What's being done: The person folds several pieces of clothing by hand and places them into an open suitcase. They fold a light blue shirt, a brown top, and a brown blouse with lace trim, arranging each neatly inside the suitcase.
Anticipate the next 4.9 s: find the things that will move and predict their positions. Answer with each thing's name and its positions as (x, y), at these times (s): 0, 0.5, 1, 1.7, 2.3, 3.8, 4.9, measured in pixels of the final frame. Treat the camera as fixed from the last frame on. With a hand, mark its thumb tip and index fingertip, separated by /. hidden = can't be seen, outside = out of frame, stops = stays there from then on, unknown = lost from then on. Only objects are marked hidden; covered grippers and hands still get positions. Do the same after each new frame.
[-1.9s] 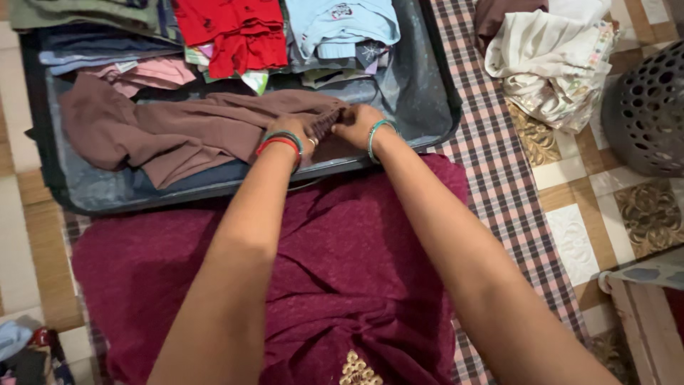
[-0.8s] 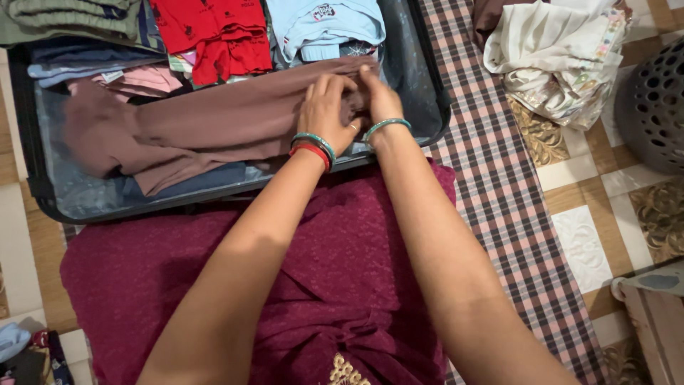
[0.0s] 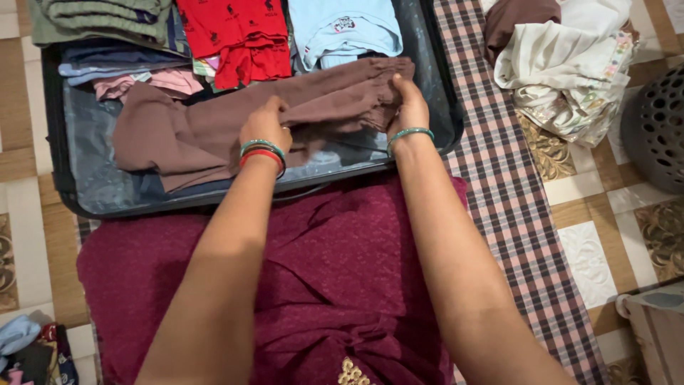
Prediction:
brown trousers with elastic waistband: (256, 115) (257, 122) (259, 124) (249, 127) (232, 135) (265, 130) (278, 137)
left hand: (282, 129)/(282, 108) (322, 129)/(328, 124) (348, 151)/(325, 127) (306, 122)/(305, 107) (313, 125)/(312, 110) (254, 134)/(260, 107) (275, 151)/(274, 143)
right hand: (398, 77)/(389, 73) (404, 74)/(387, 70) (406, 72)/(389, 66) (387, 86)/(393, 79) (323, 142)/(332, 115) (373, 105)/(363, 89) (306, 134)/(303, 122)

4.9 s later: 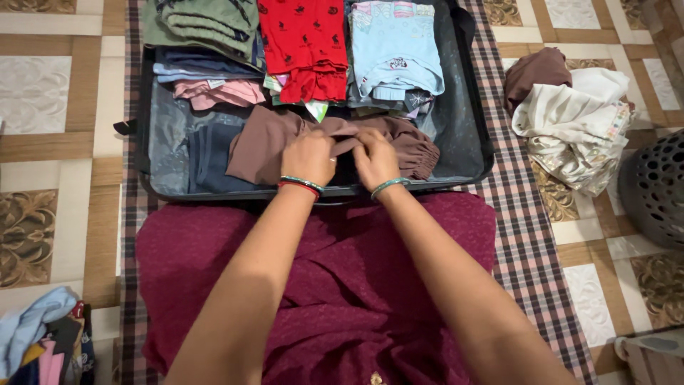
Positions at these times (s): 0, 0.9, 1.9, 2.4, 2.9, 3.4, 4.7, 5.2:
left hand: (330, 156)/(329, 149) (265, 146)/(269, 131) (300, 175)/(300, 170) (299, 176)/(298, 166) (288, 159)/(284, 152) (259, 131)/(256, 121) (301, 181)/(283, 173) (298, 178)/(280, 166)
right hand: (359, 145)/(356, 135) (398, 128)/(391, 122) (306, 194)/(312, 170) (333, 163)/(328, 154) (350, 149)/(345, 138) (378, 109)/(373, 103) (320, 171)/(327, 160) (339, 153)/(340, 147)

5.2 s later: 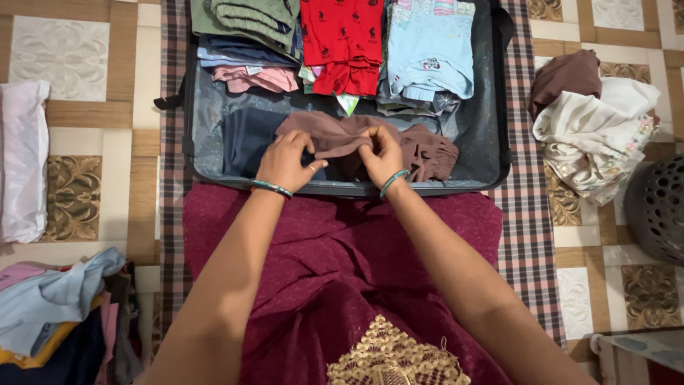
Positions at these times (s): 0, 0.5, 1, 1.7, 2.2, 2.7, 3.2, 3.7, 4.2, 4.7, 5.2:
brown trousers with elastic waistband: (361, 143) (362, 143) (363, 145) (367, 141) (372, 141) (372, 140) (372, 140) (373, 140) (375, 143) (359, 135) (335, 128)
left hand: (323, 165)/(307, 152) (314, 151)/(308, 144) (329, 149)/(324, 140) (319, 137)/(311, 125) (315, 130)/(311, 129) (322, 137)/(321, 134) (325, 138)/(327, 137) (333, 144)/(333, 138) (328, 142)/(331, 139) (268, 84)/(268, 86) (212, 75)/(207, 74)
right hand: (361, 143)/(363, 138) (360, 145)/(359, 137) (341, 155)/(346, 137) (340, 151)/(342, 144) (328, 147)/(324, 142) (331, 146)/(334, 141) (335, 145)/(338, 142) (338, 144)/(342, 139) (338, 153)/(337, 140) (344, 154)/(351, 139) (378, 142)/(385, 129)

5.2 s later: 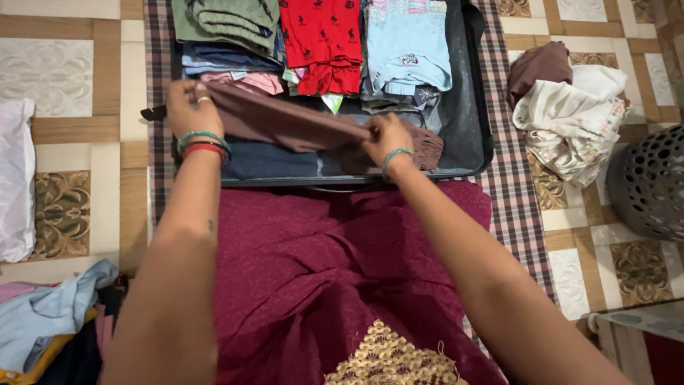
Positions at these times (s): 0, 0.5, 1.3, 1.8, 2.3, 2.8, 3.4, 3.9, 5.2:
brown trousers with elastic waistband: (321, 128) (327, 135) (332, 133) (331, 133) (328, 132) (313, 130) (317, 116) (316, 115) (328, 137)
left hand: (199, 84)/(194, 83) (265, 116)/(233, 99) (346, 148)/(347, 142) (305, 116)/(307, 110) (325, 134)/(315, 136) (316, 118)/(322, 120) (260, 80)/(288, 71) (258, 81)/(291, 72) (286, 116)/(284, 116)
right hand: (364, 140)/(369, 127) (359, 156)/(364, 143) (354, 157)/(360, 143) (357, 154)/(363, 139) (353, 140)/(362, 132) (331, 135)/(323, 130) (350, 113)/(346, 115) (366, 103)/(342, 115) (360, 131)/(380, 118)

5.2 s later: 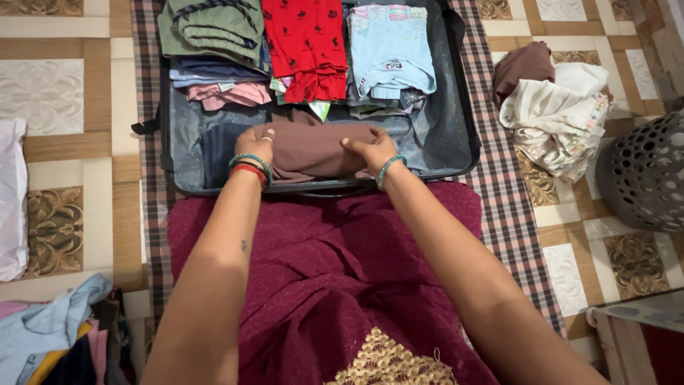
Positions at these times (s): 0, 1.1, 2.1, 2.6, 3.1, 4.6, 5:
brown trousers with elastic waistband: (315, 148) (313, 114) (328, 139) (328, 144) (353, 126) (309, 154) (308, 150)
left hand: (272, 129)/(270, 129) (251, 74)/(246, 60) (303, 116)/(297, 108) (339, 131)/(320, 109) (337, 159)/(329, 132) (281, 167)/(259, 177) (286, 159)/(273, 148)
right hand: (345, 140)/(365, 127) (356, 74)/(366, 76) (371, 110)/(376, 98) (329, 135)/(326, 127) (355, 85)/(348, 91) (390, 175)/(388, 177) (386, 154)/(392, 157)

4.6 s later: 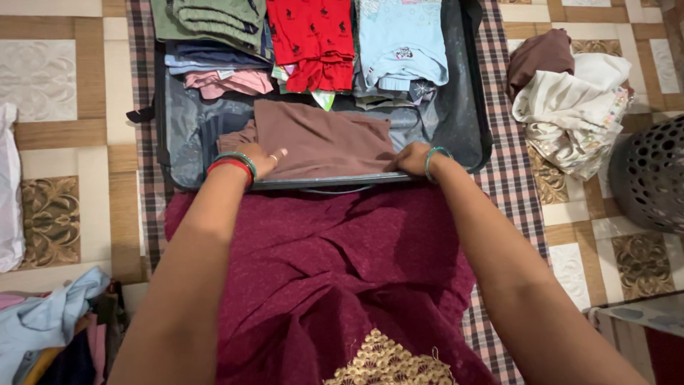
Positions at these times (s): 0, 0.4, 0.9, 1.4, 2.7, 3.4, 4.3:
brown trousers with elastic waistband: (312, 141) (311, 137) (316, 143) (322, 136) (315, 140) (309, 135) (288, 121)
left hand: (283, 154)/(259, 163) (287, 147)/(274, 134) (309, 175)/(308, 111) (322, 175)/(313, 104) (350, 149)/(337, 137) (371, 116)/(371, 124) (252, 118)/(252, 131)
right hand: (395, 166)/(394, 167) (392, 143)/(398, 145) (388, 129)/(388, 115) (406, 95)/(410, 93) (387, 156)/(401, 142) (374, 128)/(371, 123) (253, 162)/(250, 153)

